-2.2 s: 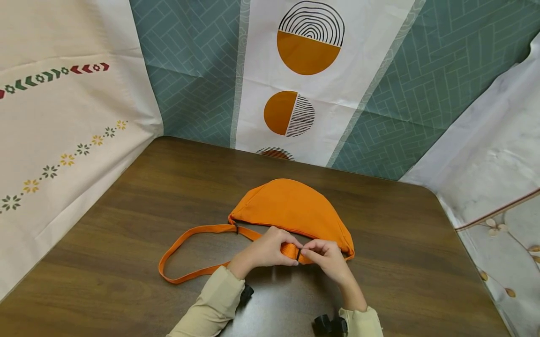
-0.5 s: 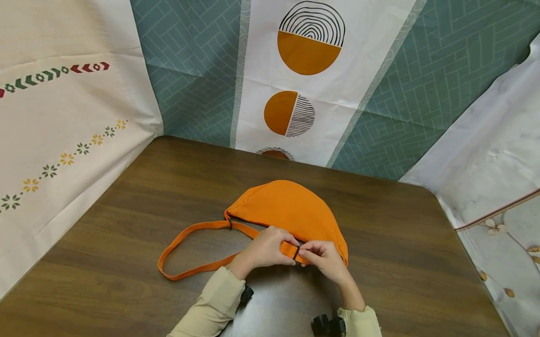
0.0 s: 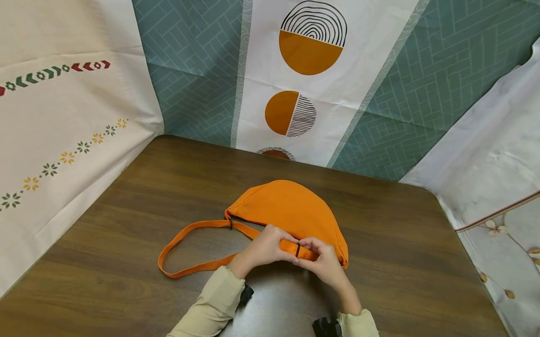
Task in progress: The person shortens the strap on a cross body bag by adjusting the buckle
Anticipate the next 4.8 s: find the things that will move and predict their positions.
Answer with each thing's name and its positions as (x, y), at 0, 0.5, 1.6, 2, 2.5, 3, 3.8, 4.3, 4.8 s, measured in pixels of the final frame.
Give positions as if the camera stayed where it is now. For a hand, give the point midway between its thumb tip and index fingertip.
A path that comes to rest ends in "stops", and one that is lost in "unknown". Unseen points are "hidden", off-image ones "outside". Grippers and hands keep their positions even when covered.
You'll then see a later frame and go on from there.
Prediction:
left hand: (298, 254) (297, 251) (287, 247) (282, 245) (268, 241) (276, 243) (292, 244) (277, 238) (272, 236)
right hand: (294, 255) (294, 253) (301, 250) (301, 250) (310, 248) (310, 247) (306, 248) (312, 252) (311, 252)

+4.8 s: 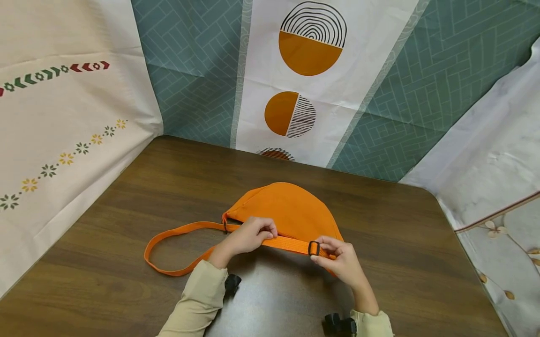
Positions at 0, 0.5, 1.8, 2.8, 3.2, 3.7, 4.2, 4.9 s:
left hand: (272, 237) (278, 236) (307, 251) (307, 253) (307, 254) (307, 250) (307, 254) (307, 254)

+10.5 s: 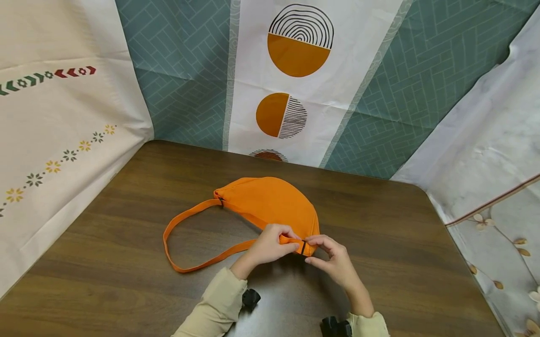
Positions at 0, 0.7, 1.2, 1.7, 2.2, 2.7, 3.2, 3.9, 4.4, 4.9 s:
left hand: (297, 247) (298, 250) (297, 250) (297, 252) (295, 252) (294, 250) (292, 247) (283, 246) (279, 246) (275, 240)
right hand: (305, 254) (304, 251) (303, 255) (299, 254) (299, 253) (293, 254) (293, 254) (299, 251) (302, 247) (302, 248)

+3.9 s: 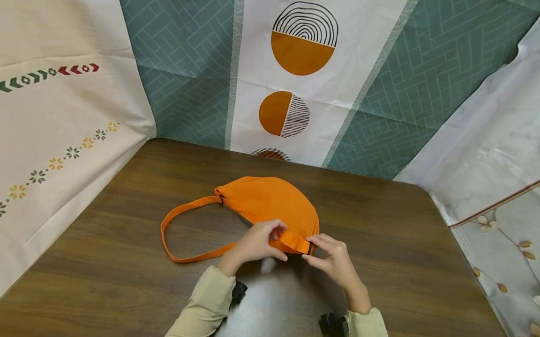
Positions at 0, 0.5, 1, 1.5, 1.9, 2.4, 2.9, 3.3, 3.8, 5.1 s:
orange crossbody bag: (273, 204) (272, 204) (271, 205) (273, 206) (275, 206) (277, 208) (277, 209) (280, 210) (283, 207) (287, 204)
left hand: (286, 245) (282, 245) (278, 239) (257, 234) (236, 228) (230, 226) (229, 216) (233, 220) (227, 225) (215, 220)
right hand: (302, 251) (305, 247) (305, 248) (309, 249) (316, 250) (319, 251) (315, 257) (311, 258) (329, 259) (354, 250)

